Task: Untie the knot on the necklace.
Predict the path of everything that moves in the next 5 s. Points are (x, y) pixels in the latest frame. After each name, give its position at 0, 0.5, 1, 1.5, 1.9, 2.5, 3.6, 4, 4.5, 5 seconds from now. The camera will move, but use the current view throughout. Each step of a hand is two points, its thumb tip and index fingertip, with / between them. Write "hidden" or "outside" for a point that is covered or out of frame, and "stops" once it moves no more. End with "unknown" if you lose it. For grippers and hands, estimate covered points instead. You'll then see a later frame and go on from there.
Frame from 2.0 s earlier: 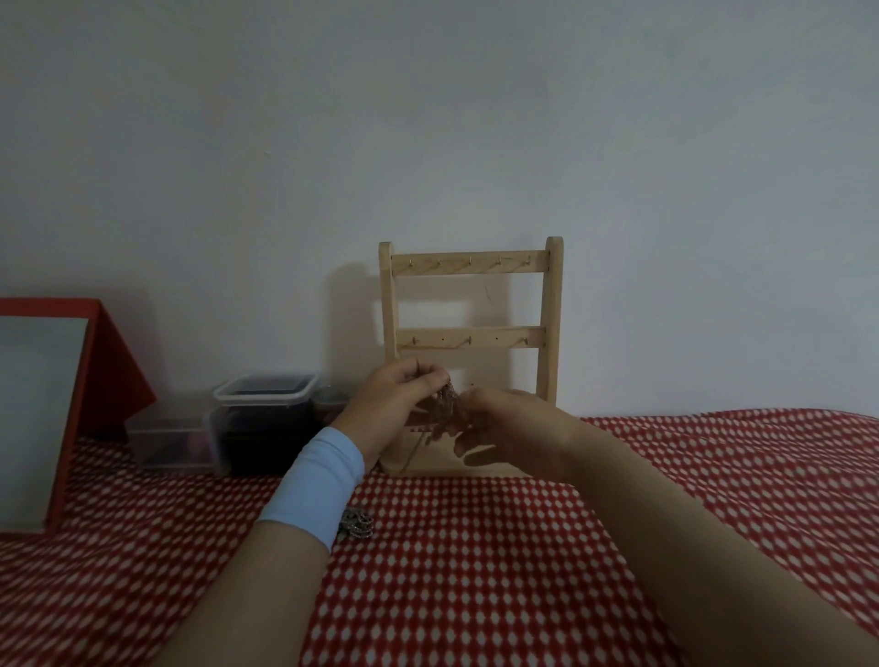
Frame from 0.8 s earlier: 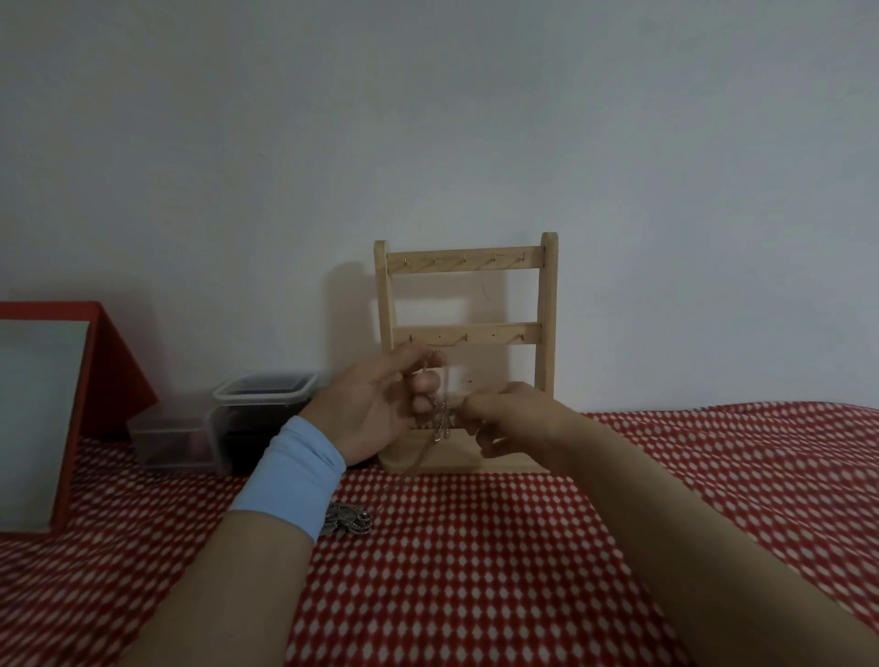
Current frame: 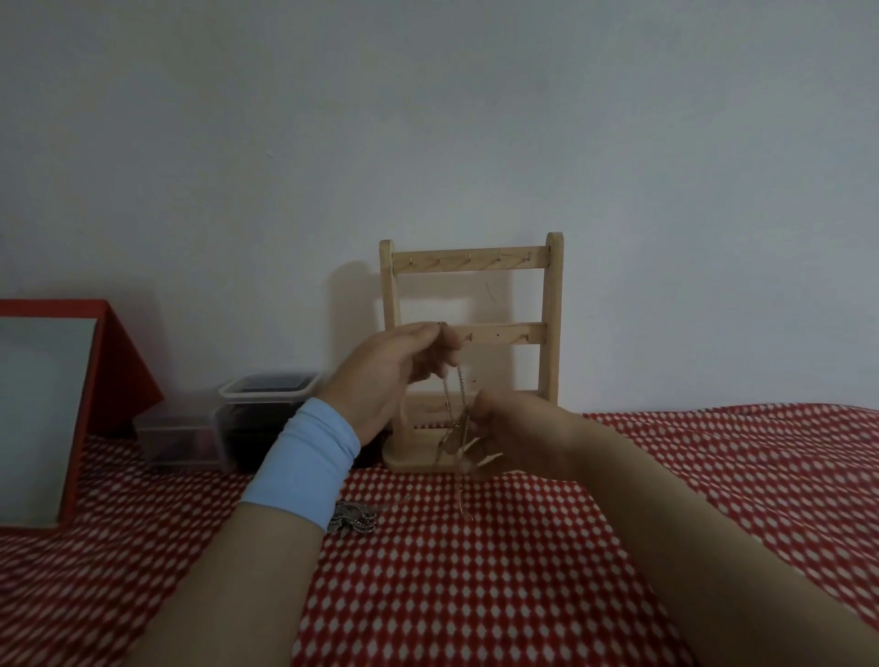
thin rose-gold chain necklace: (456, 424) (443, 412) (445, 416) (456, 411) (457, 401) (451, 416) (450, 419) (444, 411) (445, 409) (446, 422)
left hand: (432, 329)/(464, 348) (413, 333)/(438, 355) (411, 336)/(438, 337) (454, 419)/(449, 341) (447, 410)/(437, 319) (403, 431)/(398, 413) (440, 401)/(437, 420) (432, 392)/(439, 411) (440, 386)/(451, 398) (444, 392)/(446, 408)
right hand: (465, 413)/(443, 435) (466, 382)/(450, 394) (463, 451)/(450, 425) (467, 398)/(475, 387) (475, 382)/(474, 390) (499, 366)/(492, 378) (455, 413)/(466, 440) (456, 405)/(449, 410) (447, 394)/(454, 406) (460, 400)/(459, 431)

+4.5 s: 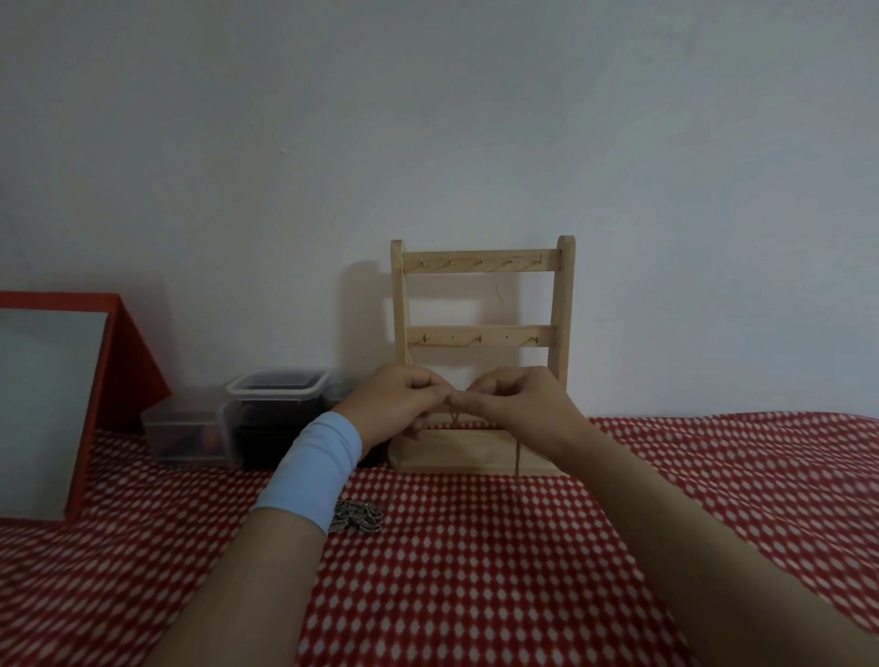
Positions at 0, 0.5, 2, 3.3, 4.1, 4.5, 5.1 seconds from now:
thin rose-gold chain necklace: (455, 410) (455, 423) (445, 441) (468, 438) (483, 417) stops
left hand: (449, 387)/(461, 399) (453, 393)/(455, 409) (453, 374)/(450, 407) (456, 405)/(456, 420) (443, 389)/(449, 409) (443, 392)/(428, 388) (455, 392)/(440, 374)
right hand: (457, 395)/(463, 407) (469, 401)/(468, 432) (452, 404)/(445, 415) (462, 402)/(459, 376) (503, 379)/(514, 395) (489, 367)/(487, 379) (460, 415)/(482, 368)

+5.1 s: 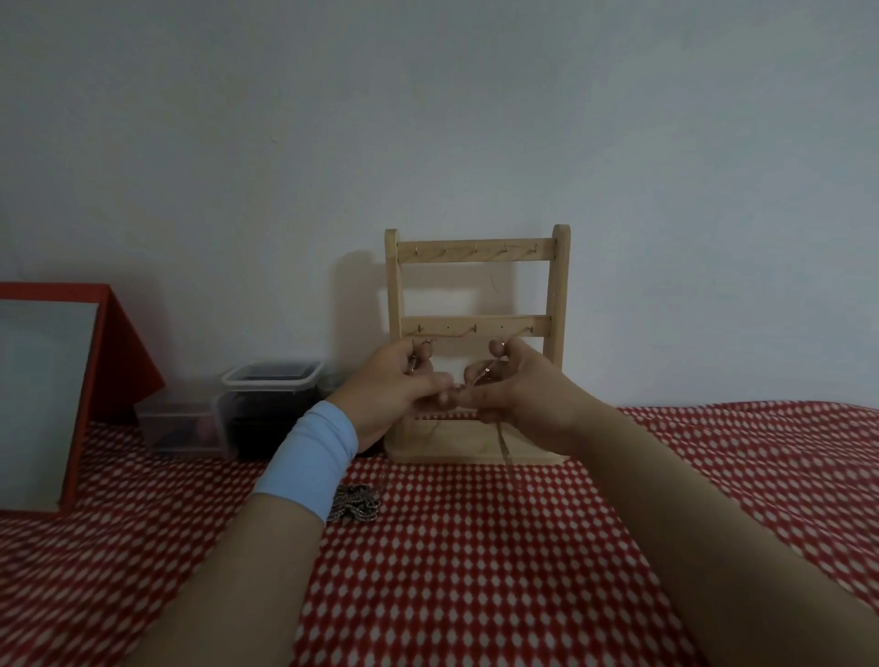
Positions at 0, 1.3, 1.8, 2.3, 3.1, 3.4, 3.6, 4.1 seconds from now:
thin rose-gold chain necklace: (481, 406) (455, 402) (460, 422) (462, 430) (458, 450) (510, 557) stops
left hand: (450, 382)/(434, 364) (450, 390)/(416, 377) (441, 379)/(426, 376) (456, 381)/(458, 396) (433, 408)/(453, 430) (481, 498)/(502, 510) (450, 472)/(462, 461) (423, 460)/(424, 477)
right hand: (455, 404)/(477, 358) (462, 397)/(458, 401) (462, 390)/(462, 404) (463, 385)/(452, 411) (480, 410)/(486, 429) (515, 480)/(482, 477) (498, 464)/(473, 463) (477, 518)/(499, 502)

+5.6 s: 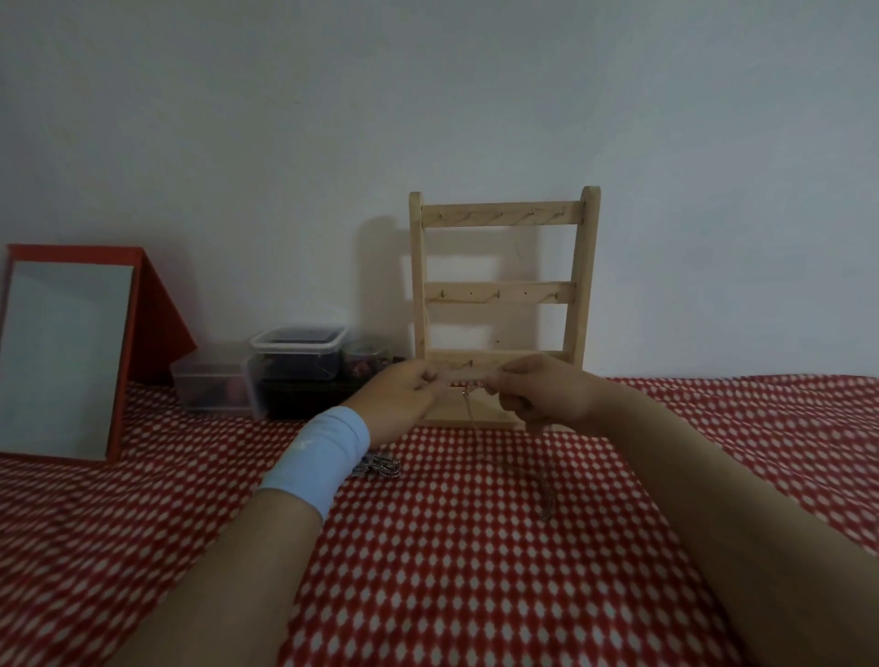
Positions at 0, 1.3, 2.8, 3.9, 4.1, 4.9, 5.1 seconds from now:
thin rose-gold chain necklace: (501, 447) (518, 432) (480, 447) (471, 444) (470, 443) (488, 433) (485, 433)
left hand: (447, 379)/(447, 393) (458, 364)/(462, 368) (456, 378)/(453, 389) (463, 376)/(469, 382) (463, 379)/(464, 382) (458, 383)/(462, 397) (457, 358)/(463, 368)
right hand: (487, 374)/(485, 401) (466, 359)/(464, 377) (472, 362)/(460, 383) (464, 365)/(461, 389) (465, 366)/(461, 391) (482, 373)/(475, 376) (488, 390)/(470, 388)

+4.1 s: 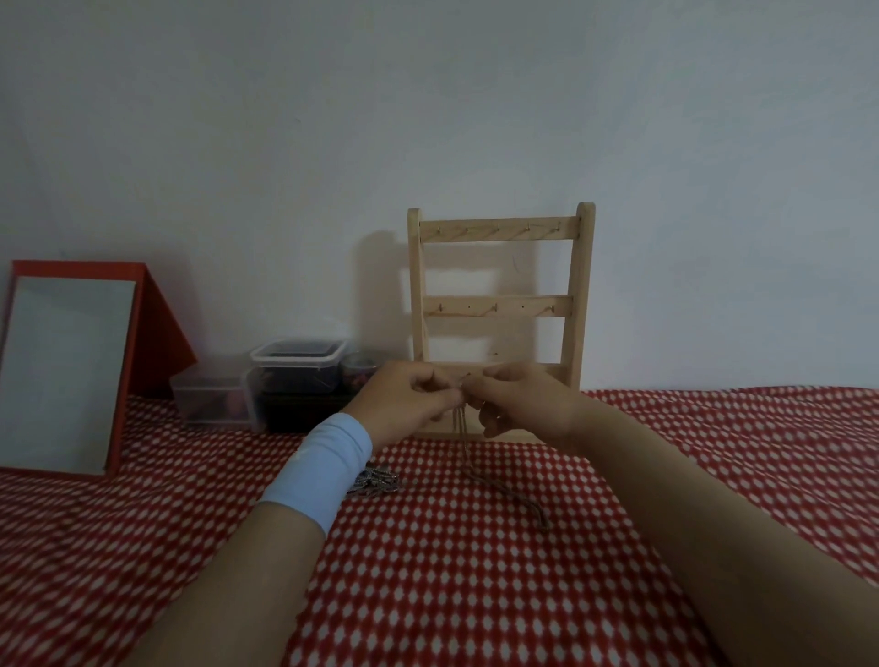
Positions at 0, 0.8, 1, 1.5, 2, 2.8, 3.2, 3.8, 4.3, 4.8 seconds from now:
thin rose-gold chain necklace: (468, 457) (486, 447) (483, 447) (455, 378) (441, 373) (513, 547) (517, 545) (513, 462) (505, 455) (470, 465)
left hand: (461, 392)/(462, 395) (456, 397)/(461, 411) (455, 372)/(461, 382) (380, 315)/(380, 325) (397, 328)/(405, 369) (447, 488)/(468, 465) (450, 429)/(449, 444) (406, 433)/(401, 450) (454, 413)/(464, 409) (454, 403)/(458, 394)
right hand: (463, 379)/(459, 405) (480, 387)/(473, 389) (486, 403)/(468, 401) (504, 376)/(486, 388) (514, 319)/(473, 363) (492, 468)/(513, 484) (501, 508)/(504, 494) (475, 419)/(482, 426) (482, 404)/(487, 421) (461, 410)/(456, 417)

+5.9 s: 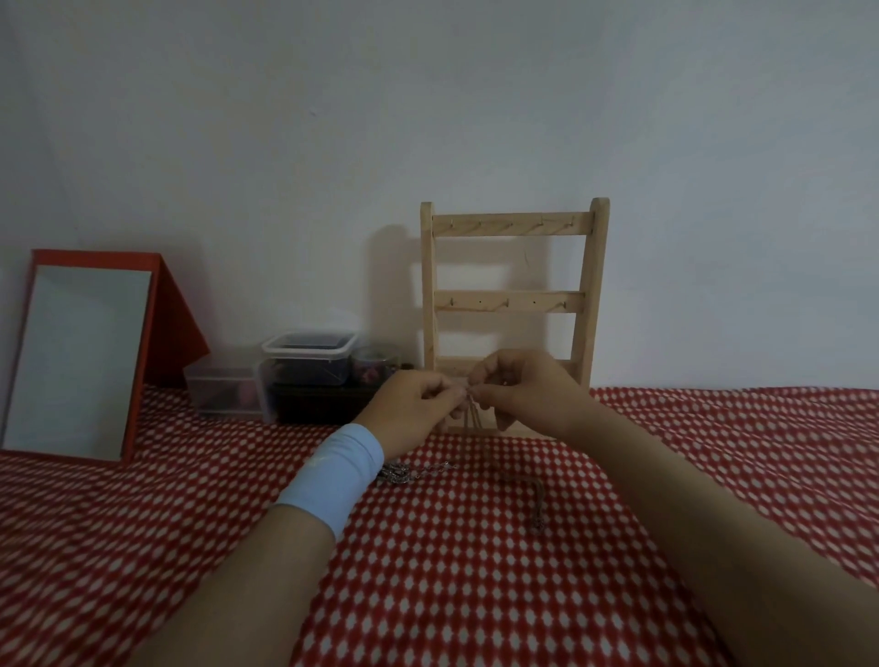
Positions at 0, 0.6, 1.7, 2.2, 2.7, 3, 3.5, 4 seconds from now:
left hand: (461, 384)/(464, 409) (461, 393)/(462, 411) (459, 373)/(466, 370) (461, 369)/(459, 364) (463, 370)/(470, 376) (460, 376)/(462, 392) (461, 377)/(465, 386) (466, 377)/(472, 372)
right hand: (474, 388)/(474, 389) (469, 395)/(467, 406) (467, 377)/(465, 396) (476, 379)/(475, 390) (474, 378)/(474, 384) (469, 381)/(471, 399) (474, 373)/(469, 387) (478, 359)/(472, 379)

